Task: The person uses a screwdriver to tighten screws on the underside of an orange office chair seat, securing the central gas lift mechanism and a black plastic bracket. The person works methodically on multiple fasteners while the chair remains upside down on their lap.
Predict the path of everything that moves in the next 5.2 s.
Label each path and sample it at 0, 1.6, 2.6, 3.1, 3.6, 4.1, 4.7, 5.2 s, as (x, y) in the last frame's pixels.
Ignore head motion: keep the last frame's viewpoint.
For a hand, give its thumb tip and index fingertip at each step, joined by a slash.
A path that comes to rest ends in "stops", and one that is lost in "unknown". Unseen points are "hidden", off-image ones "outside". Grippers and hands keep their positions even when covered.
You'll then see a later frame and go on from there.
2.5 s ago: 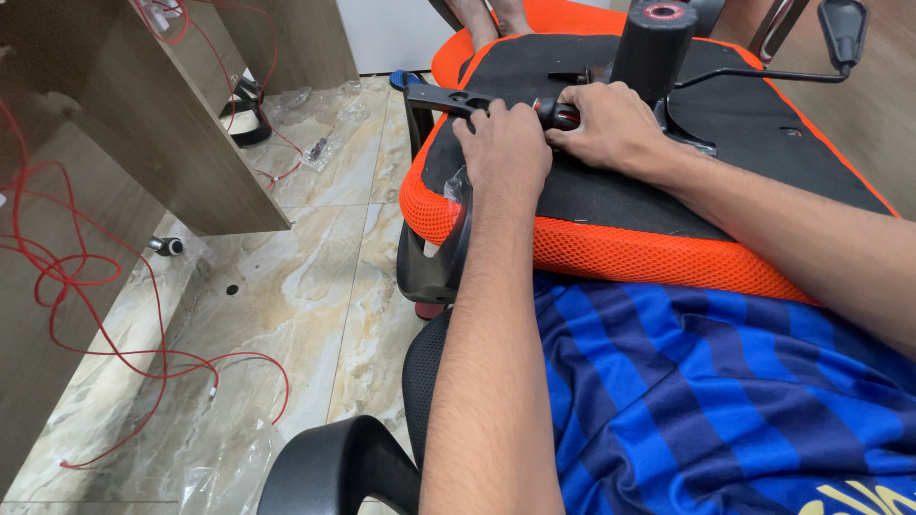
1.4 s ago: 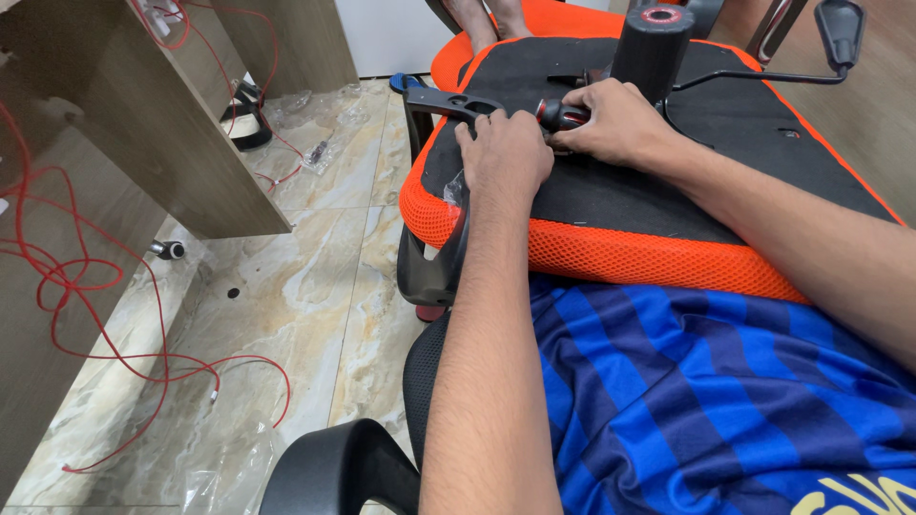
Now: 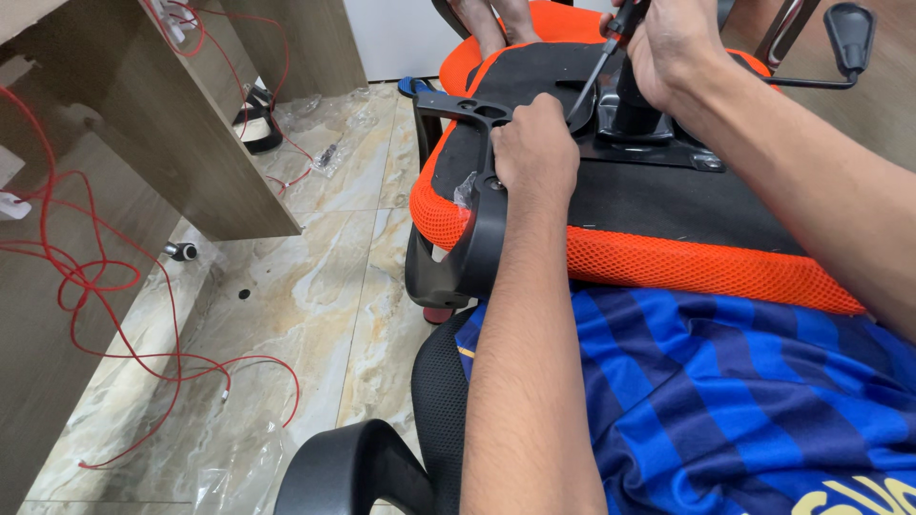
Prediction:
red and black screwdriver: hidden hidden (577, 50) (575, 29) (581, 34) (585, 35) (575, 33) (576, 35)
left hand: (551, 133)/(554, 134) (568, 113)/(563, 108) (570, 110)/(575, 88) (569, 118)/(571, 85) (566, 120)/(570, 76) (569, 119)/(576, 88) (567, 116)/(570, 92) (568, 120)/(569, 106)

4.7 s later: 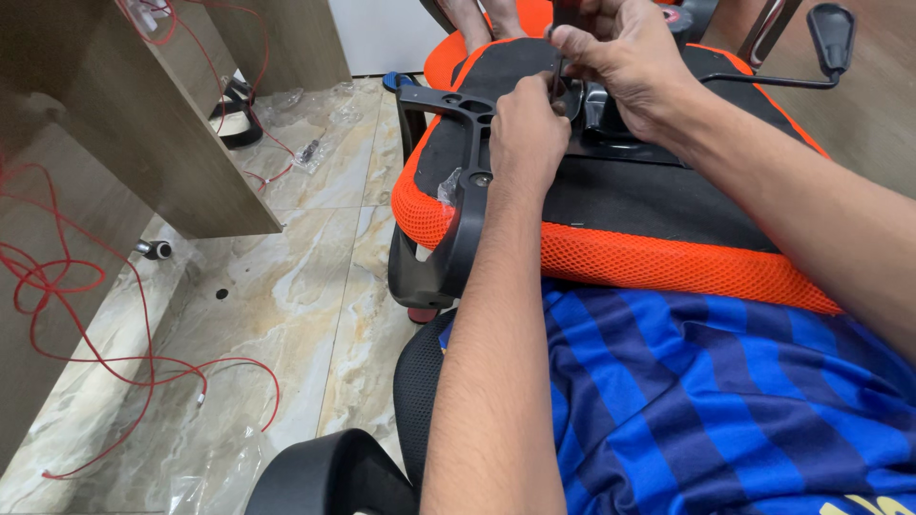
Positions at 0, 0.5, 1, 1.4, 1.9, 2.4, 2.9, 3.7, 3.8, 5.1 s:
red and black screwdriver: (564, 23) (565, 25) (563, 35) (562, 34) (563, 35) (562, 36) (571, 8) (575, 20) (577, 9) (579, 17)
left hand: (555, 110)/(558, 85) (557, 114)/(558, 99) (556, 115)/(559, 99) (557, 117)/(559, 91) (561, 120)/(561, 83) (557, 118)/(560, 88) (553, 119)/(557, 104) (559, 112)/(559, 89) (556, 114)/(556, 88) (560, 116)/(563, 77)
right hand: (556, 34)/(563, 11) (559, 35)/(558, 19) (571, 31)/(563, 26) (562, 37)/(554, 24) (563, 33)/(556, 24) (563, 36)/(561, 26) (558, 26)/(556, 8) (543, 40)/(559, 16) (558, 25)/(562, 11) (554, 27)/outside

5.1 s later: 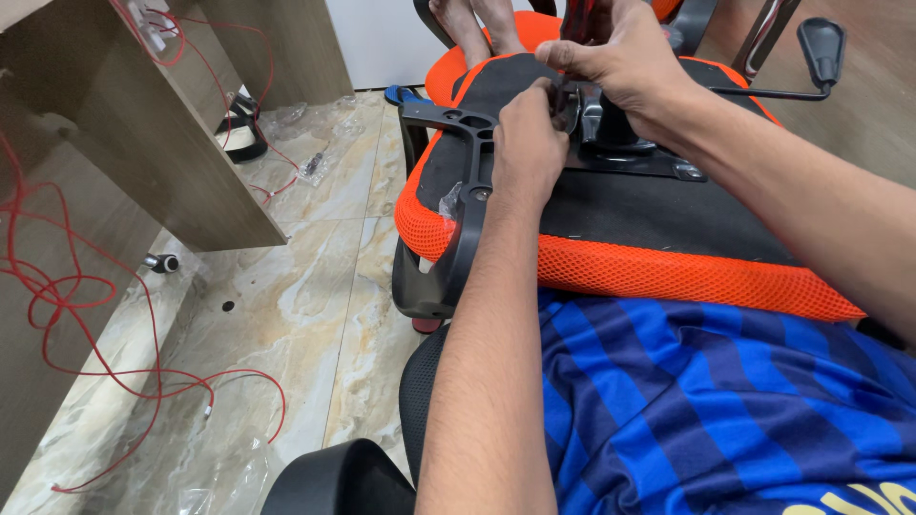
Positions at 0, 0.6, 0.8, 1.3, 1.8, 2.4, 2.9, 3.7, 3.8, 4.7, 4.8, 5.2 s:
red and black screwdriver: (572, 37) (572, 38) (555, 47) (558, 45) (555, 51) (565, 51) (552, 57) (563, 52) (554, 60) (570, 56) (571, 47) (558, 36)
left hand: (556, 131)/(559, 94) (552, 135)/(555, 103) (554, 138)/(549, 103) (555, 140)/(554, 116) (561, 151)/(546, 113) (557, 148)/(549, 121) (554, 145)/(551, 124) (553, 139)/(555, 112) (552, 138)/(554, 115) (550, 139)/(552, 113) (552, 135)/(550, 114) (549, 132)/(550, 125)
right hand: (549, 47)/(560, 13) (554, 52)/(556, 27) (559, 55)/(556, 29) (551, 54)/(553, 28) (558, 54)/(556, 26) (557, 65)/(555, 38) (555, 68)/(546, 37) (548, 63)/(549, 39) (556, 60)/(544, 49) (542, 66)/(552, 48) (549, 63)/(547, 45) (541, 57)/(553, 26)

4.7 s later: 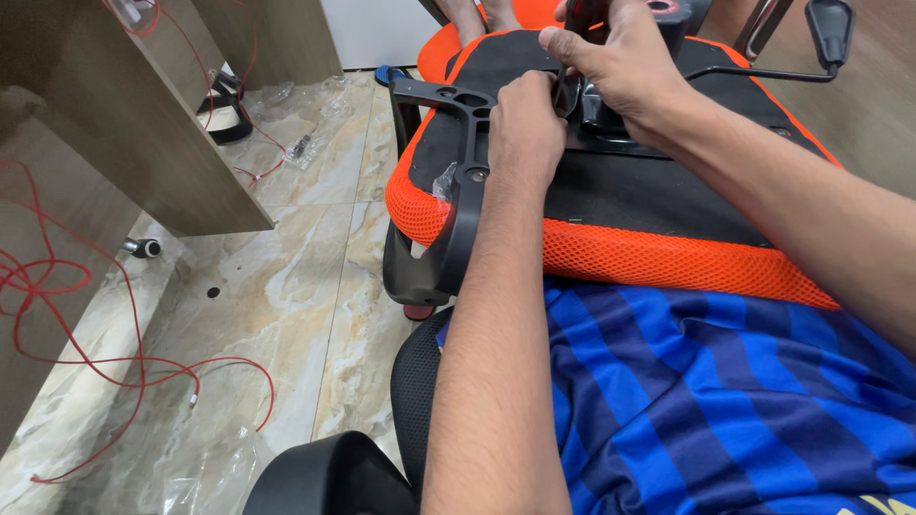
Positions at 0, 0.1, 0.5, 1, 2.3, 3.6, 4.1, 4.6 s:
red and black screwdriver: (575, 23) (578, 12) outside outside (569, 0) (561, 5) (568, 6) (575, 7)
left hand: (551, 114)/(553, 86) (552, 110)/(551, 88) (550, 106)/(550, 99) (551, 106)/(553, 88) (555, 101)/(555, 63) (556, 47)/(554, 34) (562, 47)/(560, 44) (554, 86)/(562, 58)
right hand: (546, 33)/(557, 13) (553, 29)/(551, 9) (544, 23)/outside (543, 19)/outside outside outside outside outside

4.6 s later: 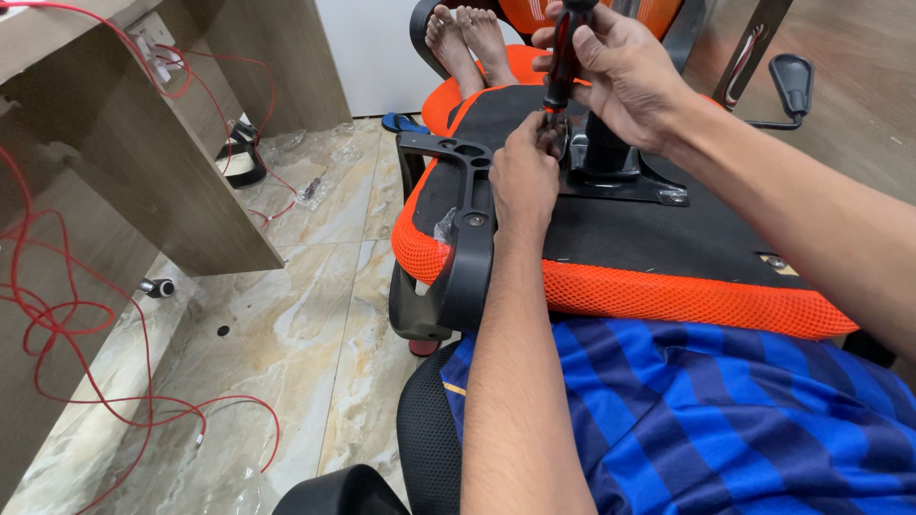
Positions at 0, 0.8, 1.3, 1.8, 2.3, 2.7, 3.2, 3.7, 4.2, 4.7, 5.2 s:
red and black screwdriver: (560, 80) (623, 81) (846, 133) (878, 144) (878, 131) (882, 139) (876, 133) (862, 131) (879, 123) (881, 121) (864, 119)
left hand: (546, 142)/(552, 118) (577, 150)/(564, 123) (750, 213)/(748, 196) (713, 220)/(712, 205) (739, 204)/(703, 195) (796, 242)/(819, 228) (806, 249)/(814, 231) (794, 252)/(800, 238) (798, 256)/(798, 235) (797, 257)/(806, 243) (807, 235)/(809, 230)
right hand: (575, 31)/(557, 17) (674, 25)/(662, 22) (898, 56)/(868, 77) outside/(899, 83) outside/(890, 87) outside/(913, 84) outside/(890, 77) outside/(869, 75) (897, 29)/(878, 70) (856, 60)/(901, 112) (859, 66)/(875, 85)

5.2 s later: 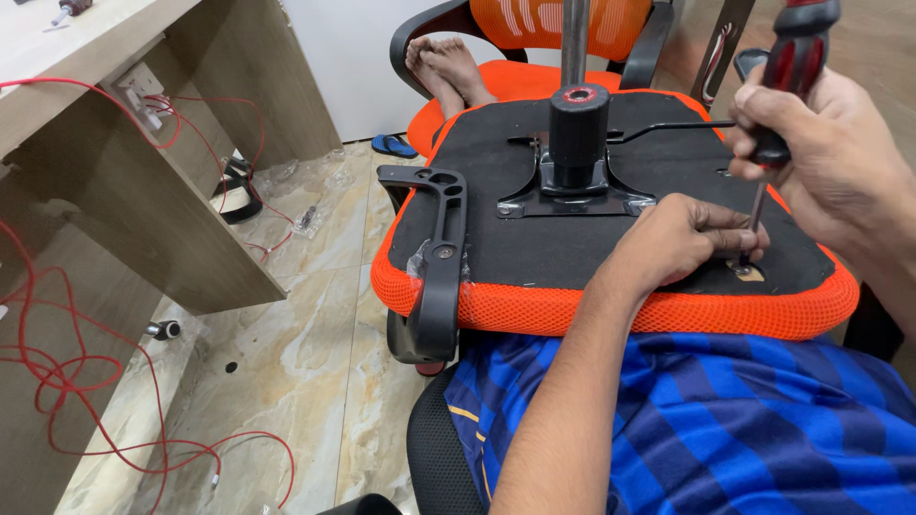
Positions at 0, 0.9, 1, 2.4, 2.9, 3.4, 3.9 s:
red and black screwdriver: (776, 134) (803, 139) (798, 133) (778, 137) stops
left hand: (755, 239)/(758, 233) (752, 255)/(749, 239) (754, 258)/(754, 242) (754, 269)/(739, 257) (755, 270)/(746, 253) (756, 270)/(748, 248) (759, 274)/(749, 258)
right hand: (764, 87)/(780, 104) (842, 97)/(787, 122) (861, 81)/(790, 132) (816, 125)/(773, 132) (816, 116)/(770, 130) (801, 123)/(770, 119) (795, 132)/(771, 116)

